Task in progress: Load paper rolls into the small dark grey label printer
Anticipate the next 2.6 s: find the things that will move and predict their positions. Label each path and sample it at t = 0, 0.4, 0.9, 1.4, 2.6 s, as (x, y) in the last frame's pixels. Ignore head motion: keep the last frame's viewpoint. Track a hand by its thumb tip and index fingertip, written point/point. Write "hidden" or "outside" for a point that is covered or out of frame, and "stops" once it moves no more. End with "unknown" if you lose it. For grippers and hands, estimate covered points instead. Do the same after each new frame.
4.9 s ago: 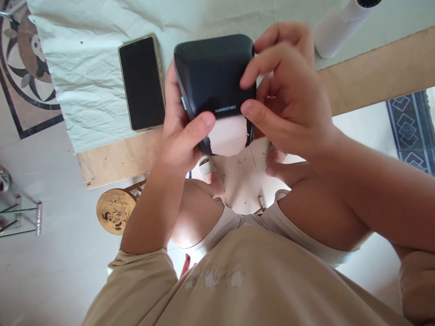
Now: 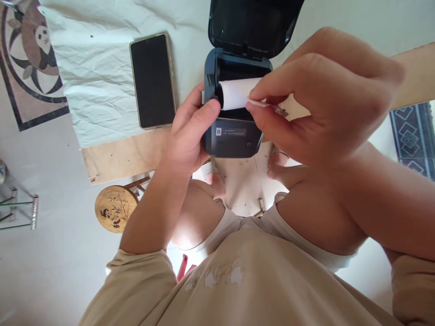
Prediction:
dark grey label printer: (235, 113) (236, 117) (239, 122) (239, 116) (241, 103)
thin white paper roll with wide black core: (239, 93) (251, 96) (256, 99) hidden (245, 143)
left hand: (216, 96)/(229, 92) (228, 112)/(231, 92) (232, 122)/(232, 87) (231, 110)/(235, 88) (233, 135)/(229, 86)
right hand: (262, 110)/(255, 109) (249, 107)/(252, 86) (267, 105)/(250, 87) (266, 92)/(259, 91) (261, 124)/(253, 92)

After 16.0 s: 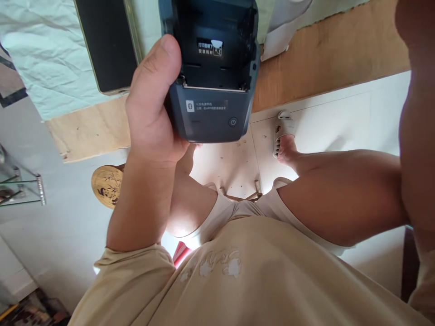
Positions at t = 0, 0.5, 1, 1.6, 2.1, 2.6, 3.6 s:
dark grey label printer: hidden (209, 70) (208, 66) (203, 79) (203, 63) (207, 56) (212, 68)
thin white paper roll with wide black core: hidden hidden outside (207, 53) (210, 67) (218, 105) (216, 121)

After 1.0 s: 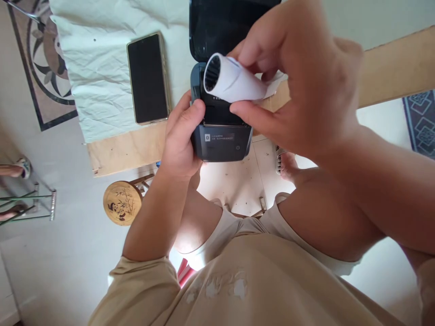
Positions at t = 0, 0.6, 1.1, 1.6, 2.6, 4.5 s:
dark grey label printer: (222, 113) (217, 120) (218, 111) (221, 107) (224, 114) (264, 180)
thin white paper roll with wide black core: (235, 80) (224, 104) (226, 112) (227, 135) (227, 141) (267, 182)
left hand: (200, 91)/(214, 92) (195, 95)/(214, 98) (218, 120)/(205, 83) (220, 122)/(206, 79) (215, 107)/(217, 103) (252, 169)/(259, 170)
right hand: (235, 100)/(235, 72) (236, 97)/(233, 91) (261, 79)/(252, 48) (270, 87)/(253, 60) (239, 117)/(225, 81) (299, 181)/(288, 174)

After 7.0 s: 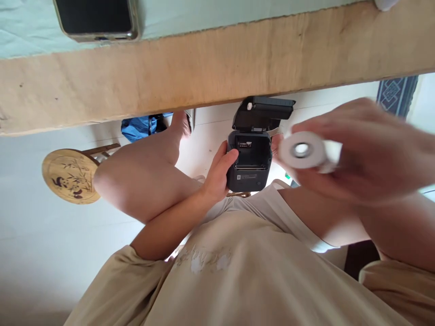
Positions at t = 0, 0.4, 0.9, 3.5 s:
thick white paper roll with narrow core: (306, 152) (262, 149) (259, 154) (255, 179)
left hand: (235, 146)/(241, 146) (242, 149)/(248, 138) (241, 150)/(247, 140) (234, 139)/(246, 141)
right hand: (283, 153)/(277, 131) (274, 151)/(274, 151) (266, 158)/(268, 160) (265, 169)/(265, 134)

